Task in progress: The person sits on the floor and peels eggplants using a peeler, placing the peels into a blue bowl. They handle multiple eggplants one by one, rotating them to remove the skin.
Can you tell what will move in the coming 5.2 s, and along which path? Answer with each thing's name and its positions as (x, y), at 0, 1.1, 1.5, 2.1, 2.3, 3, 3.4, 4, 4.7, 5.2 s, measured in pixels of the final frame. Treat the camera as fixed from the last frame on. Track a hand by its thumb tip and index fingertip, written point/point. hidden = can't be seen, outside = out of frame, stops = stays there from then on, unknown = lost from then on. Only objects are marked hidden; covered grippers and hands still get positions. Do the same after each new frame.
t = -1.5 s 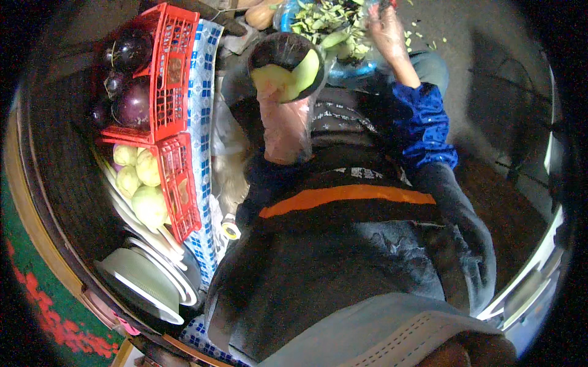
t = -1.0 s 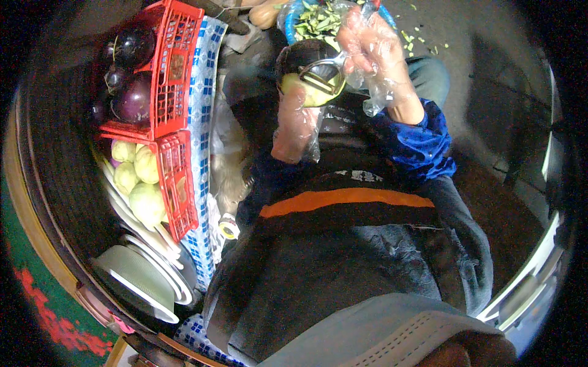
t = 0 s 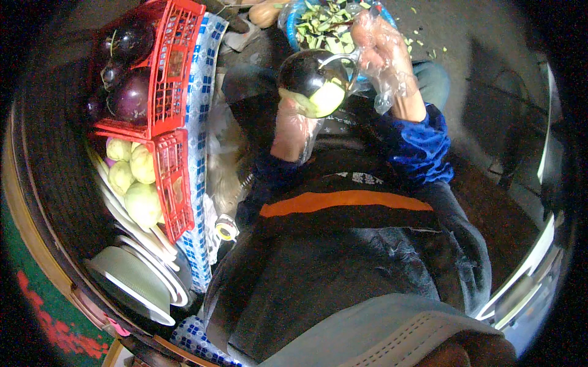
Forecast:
round eggplant: (313, 83) (319, 77) (307, 76) (310, 82) (313, 86) (306, 86) (297, 78) (297, 79) (307, 80) (299, 84)
metal peeler with red-tipped handle: (354, 53) (356, 56) (362, 47) (345, 59) (349, 58) (352, 56) (387, 31) (389, 29) (338, 59) (374, 21)
left hand: (281, 90)/(302, 64) (299, 90)/(313, 72) (289, 87)/(302, 71) (298, 91)/(302, 71) (295, 89)/(306, 67) (259, 94)/(307, 65) (268, 81)/(301, 64) (266, 81)/(301, 62) (283, 75)/(306, 66) (277, 80)/(302, 71)
right hand: (366, 22)/(360, 33) (376, 26)/(366, 27) (370, 33)/(365, 27) (359, 32)/(353, 36) (366, 28)/(359, 32) (372, 35)/(357, 28) (384, 24)/(377, 21) (379, 18)/(377, 17) (355, 34)/(347, 33) (366, 9)/(368, 14)

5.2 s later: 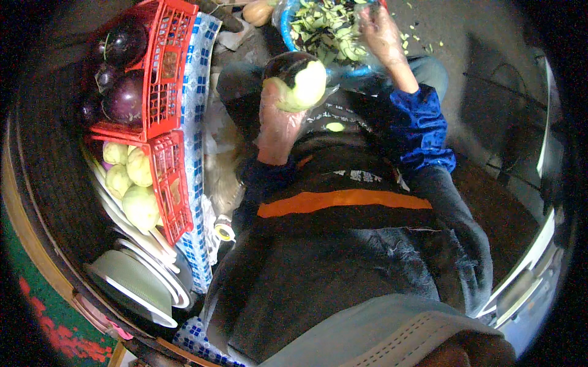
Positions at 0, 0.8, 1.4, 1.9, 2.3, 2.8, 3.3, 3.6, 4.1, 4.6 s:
round eggplant: (294, 82) (303, 83) (299, 83) (290, 84) (303, 75) (304, 82) (304, 92) (309, 89) (296, 80) (295, 81)
metal peeler with red-tipped handle: (369, 17) (383, 27) (389, 29) (386, 29) (349, 56) (381, 12) (374, 20) (345, 60) (357, 65) (352, 51)
left hand: (271, 78)/(297, 69) (280, 87)/(292, 90) (268, 79)/(300, 64) (252, 88)/(289, 62) (280, 78)/(302, 67) (289, 90)/(292, 71) (273, 96)/(299, 77) (281, 90)/(307, 73) (264, 88)/(293, 60) (251, 84)/(290, 60)
right hand: (361, 4)/(363, 9) (381, 21)/(371, 16) (389, 20)/(384, 18) (381, 21)/(379, 17) (362, 31)/(354, 28) (371, 2)/outside (366, 16)/(364, 14) (357, 28)/(355, 36) (379, 40)/(367, 31) (374, 35)/(359, 25)

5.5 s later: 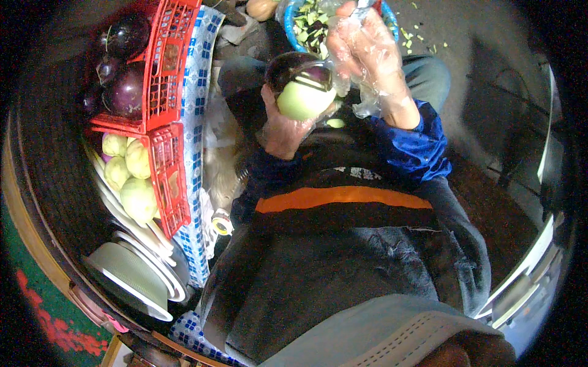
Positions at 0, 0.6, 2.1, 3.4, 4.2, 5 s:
round eggplant: (300, 86) (310, 72) (314, 96) (304, 90) (297, 78) (316, 97)
metal peeler with red-tipped handle: (340, 50) (345, 43) (370, 9) (346, 48) (381, 33) (386, 11)
left hand: (253, 85)/(300, 64) (287, 77)/(308, 57) (308, 105)/(300, 65) (284, 74)/(305, 61) (290, 90)/(291, 45) (280, 87)/(314, 66)
right hand: (349, 22)/(338, 15) (362, 16)/(352, 16) (369, 4)/(366, 0) (361, 15)/(348, 14) (386, 17)/(379, 13) outside

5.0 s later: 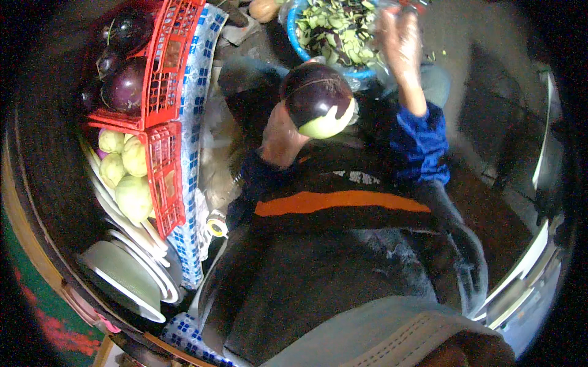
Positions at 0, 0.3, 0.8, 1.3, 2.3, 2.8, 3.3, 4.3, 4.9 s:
round eggplant: (318, 100) (313, 88) (311, 91) (322, 104) (316, 87) (315, 85) (317, 92) (324, 107) (312, 87)
metal peeler with red-tipped handle: (391, 18) (356, 68) (371, 52) (387, 35) (368, 57) (360, 56) (362, 30) (373, 21) (368, 59)
left hand: (283, 89)/(317, 69) (271, 79)/(313, 70) (293, 87)/(311, 75) (318, 116)/(324, 88) (286, 80)/(309, 68) (297, 90)/(308, 71) (310, 103)/(309, 69) (326, 127)/(315, 75) (294, 95)/(310, 61)
right hand: (383, 6)/(386, 2) (374, 40)/(361, 39) (377, 25)/(371, 21) (381, 23)/(381, 23) (384, 31)/(378, 33) (371, 34)/(362, 35) (359, 21)/(347, 19) outside (385, 38)/(376, 36)

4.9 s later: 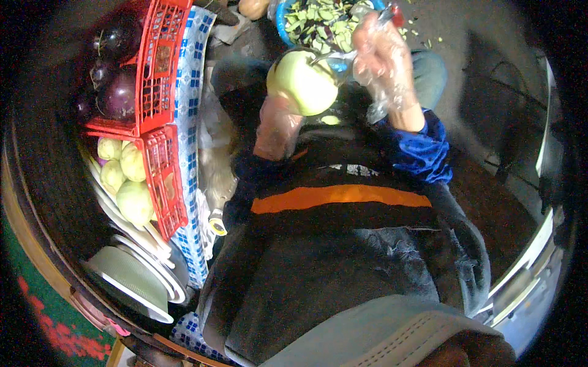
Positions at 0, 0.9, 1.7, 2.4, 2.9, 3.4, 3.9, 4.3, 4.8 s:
round eggplant: (302, 82) (305, 89) (295, 92) (316, 77) (322, 91) (306, 92) (295, 89) (299, 74) (302, 81)
metal peeler with red-tipped handle: (357, 50) (358, 52) (382, 24) (351, 52) (341, 61) (386, 11) (382, 27) (363, 54) (354, 33)
left hand: (283, 92)/(299, 56) (304, 108)/(300, 60) (276, 96)/(298, 63) (261, 68)/(310, 52) (284, 71)/(324, 62) (267, 84)/(302, 61) (265, 94)/(281, 57) (250, 69)/(298, 47) (262, 72)/(296, 59)
right hand: (374, 27)/(364, 25) (377, 33)/(361, 25) (376, 10)/(372, 8) (365, 28)/(357, 25) (341, 26)/(338, 38) outside (377, 15)/(374, 15) (378, 34)/(368, 32) (354, 12)/(344, 6)

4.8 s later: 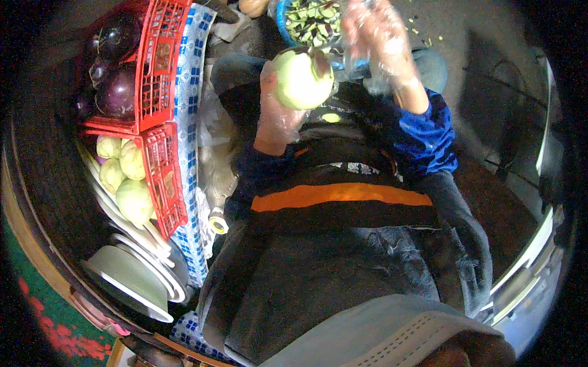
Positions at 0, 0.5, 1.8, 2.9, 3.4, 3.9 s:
round eggplant: (302, 78) (299, 88) (311, 98) (168, 114) (105, 158) hidden
metal peeler with red-tipped handle: (355, 29) (356, 22) (367, 19) (385, 38) (378, 40) (380, 48)
left hand: (262, 68)/(296, 56) (252, 71)/(310, 63) (312, 119)/(303, 63) (187, 115)/(142, 106) (102, 146)/(89, 154) (87, 92)/(83, 98)
right hand: (354, 8)/(344, 3) (360, 5)/(360, 6) (354, 4)/outside (376, 36)/(375, 28) (369, 39)/(370, 36) (372, 44)/(373, 43)

